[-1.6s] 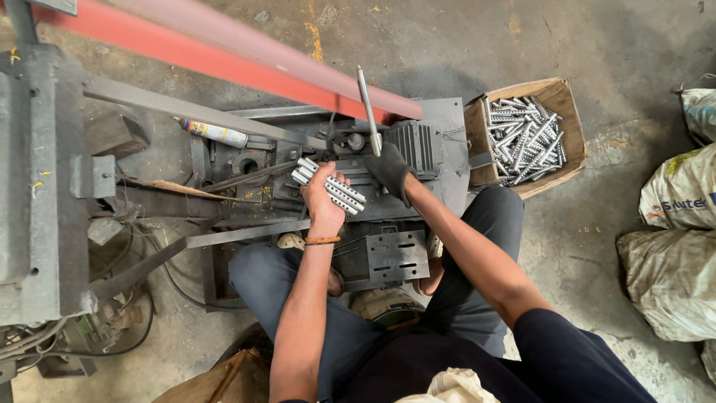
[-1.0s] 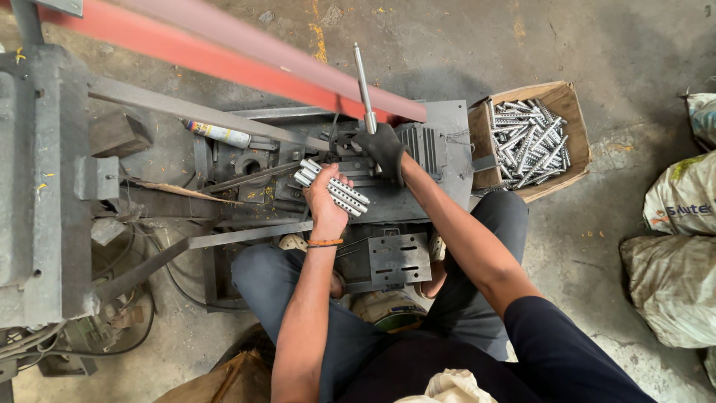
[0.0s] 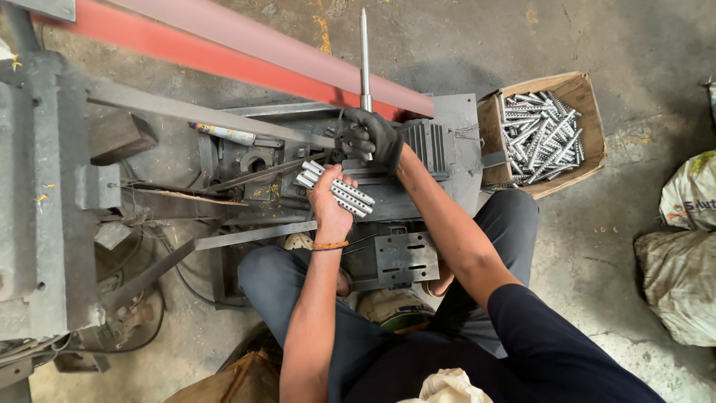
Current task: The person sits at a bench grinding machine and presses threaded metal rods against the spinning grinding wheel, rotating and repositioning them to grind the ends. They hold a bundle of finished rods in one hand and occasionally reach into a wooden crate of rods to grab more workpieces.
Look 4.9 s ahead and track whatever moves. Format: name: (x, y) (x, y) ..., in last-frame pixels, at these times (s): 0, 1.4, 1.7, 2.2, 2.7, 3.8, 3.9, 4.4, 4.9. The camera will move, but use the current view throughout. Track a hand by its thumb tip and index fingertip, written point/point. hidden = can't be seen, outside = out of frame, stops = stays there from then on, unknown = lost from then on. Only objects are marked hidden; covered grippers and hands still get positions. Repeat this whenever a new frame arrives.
bundle of perforated metal rods: (336, 189) (335, 187) (335, 187) (336, 186) (332, 179) (284, 154) (299, 165) (328, 174) (336, 191)
pointed steel holder tool with handle: (366, 86) (369, 88) (359, 103) (381, 130) (378, 137) (435, 205) (431, 214) (406, 213) (394, 150)
perforated metal rod: (365, 49) (369, 56) (355, 68) (378, 99) (363, 100) (301, 126) (293, 129) (317, 130) (382, 107)
left hand: (336, 167)/(332, 171) (337, 167)/(333, 168) (337, 167)/(332, 167) (343, 163)/(333, 166) (350, 159)/(338, 158) (311, 134)/(299, 130) (303, 127)/(302, 128) (331, 139)/(336, 140) (349, 168)/(348, 167)
right hand: (351, 111)/(367, 132) (353, 121)/(353, 131) (346, 134)/(360, 145) (366, 163)/(374, 176) (374, 172)/(382, 183) (449, 233)/(445, 246) (449, 236)/(441, 253) (430, 238)/(427, 255) (382, 175)/(391, 182)

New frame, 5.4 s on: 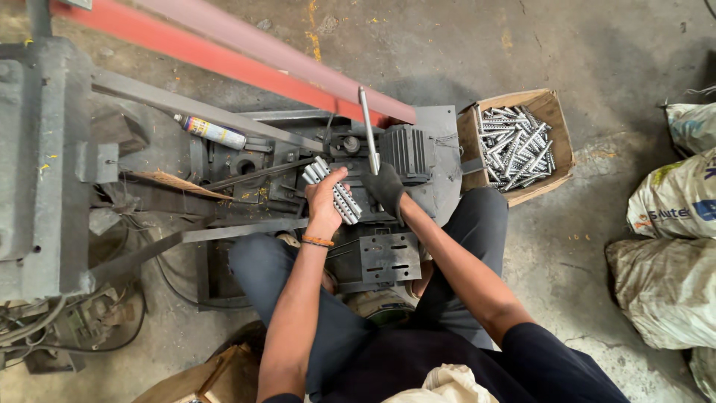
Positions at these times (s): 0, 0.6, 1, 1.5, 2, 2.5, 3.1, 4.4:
bundle of perforated metal rods: (332, 190) (331, 191) (330, 190) (327, 189) (316, 185) (319, 182) (311, 145) (329, 185)
pointed steel holder tool with handle: (371, 150) (359, 111) (357, 94) (340, 101) (405, 132) (476, 165) (402, 208) (373, 147)
perforated metal rod: (366, 116) (354, 77) (354, 63) (329, 59) hidden hidden hidden hidden
left hand: (343, 170)/(337, 172) (341, 169)/(335, 171) (340, 170)/(333, 171) (330, 166)/(328, 171) (315, 169)/(315, 167) (318, 155)/(318, 157) (306, 118)/(302, 121) (335, 163)/(328, 169)
right hand: (362, 173)/(368, 182) (344, 134)/(351, 146) (340, 117)/(350, 131) (328, 125)/(339, 139) (462, 127)/(467, 124) (457, 198)/(466, 186) (418, 242)/(420, 243) (363, 171)/(370, 178)

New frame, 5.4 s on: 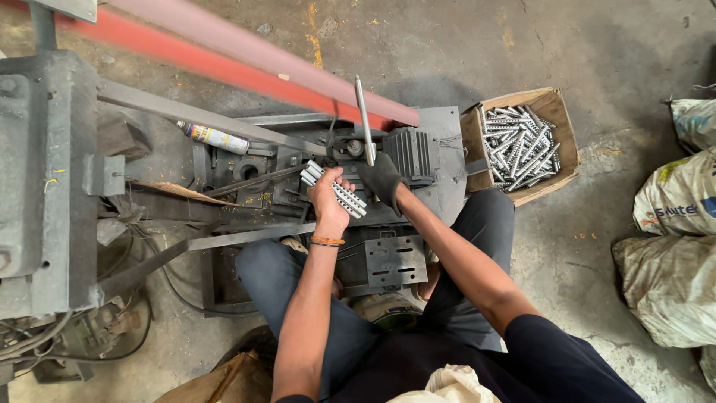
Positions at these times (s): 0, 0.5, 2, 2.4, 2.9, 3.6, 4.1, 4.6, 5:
bundle of perforated metal rods: (333, 189) (334, 190) (332, 194) (331, 193) (332, 194) (330, 191) (331, 185) (316, 160) (262, 147)
pointed steel holder tool with handle: (368, 141) (367, 128) (355, 95) (357, 96) (346, 99) (368, 142) (365, 142) (363, 170) (406, 201)
perforated metal rod: (362, 107) (363, 97) (355, 63) (357, 63) (342, 59) (365, 112) (358, 111) (322, 134) (309, 131)
left hand: (339, 169)/(332, 175) (338, 170)/(332, 176) (335, 174)/(329, 181) (335, 174)/(328, 179) (335, 173)/(329, 180) (333, 170)/(327, 177) (338, 164)/(327, 169) (323, 157)/(336, 136) (282, 120)/(272, 121)
right hand: (359, 166)/(364, 176) (356, 153)/(361, 163) (339, 125)/(354, 138) (342, 127)/(350, 140) (334, 132)/(343, 139) (352, 176)/(361, 186) (356, 181)/(363, 189) (367, 203)/(378, 201) (421, 227)/(406, 226)

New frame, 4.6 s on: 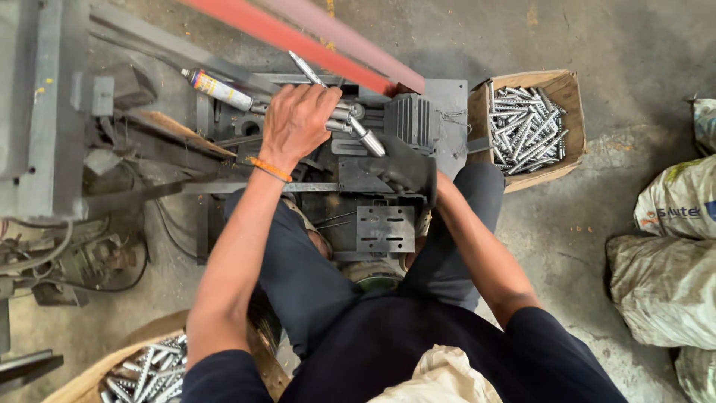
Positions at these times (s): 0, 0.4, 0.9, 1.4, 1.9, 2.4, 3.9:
bundle of perforated metal rods: (313, 114) (259, 94) (300, 118) (346, 147) (337, 145) (335, 145) (331, 147)
pointed steel holder tool with handle: (360, 130) (400, 166) (378, 161) (381, 134) (379, 110) (379, 114) (374, 66)
perforated metal rod: (321, 87) (308, 83) (292, 77) (367, 92) (375, 76) (376, 81) (373, 33)
left hand: (321, 112)/(335, 90) (281, 66)/(270, 67) (290, 69)/(309, 81) (363, 121)/(368, 128) (344, 116)/(343, 122) (341, 114)/(340, 121) (338, 116)/(337, 121)
right hand: (361, 163)/(373, 164) (412, 193)/(398, 192) (401, 187)/(390, 203) (375, 164)/(379, 168) (368, 136)/(375, 144) (369, 141)/(375, 149) (359, 86)/(362, 102)

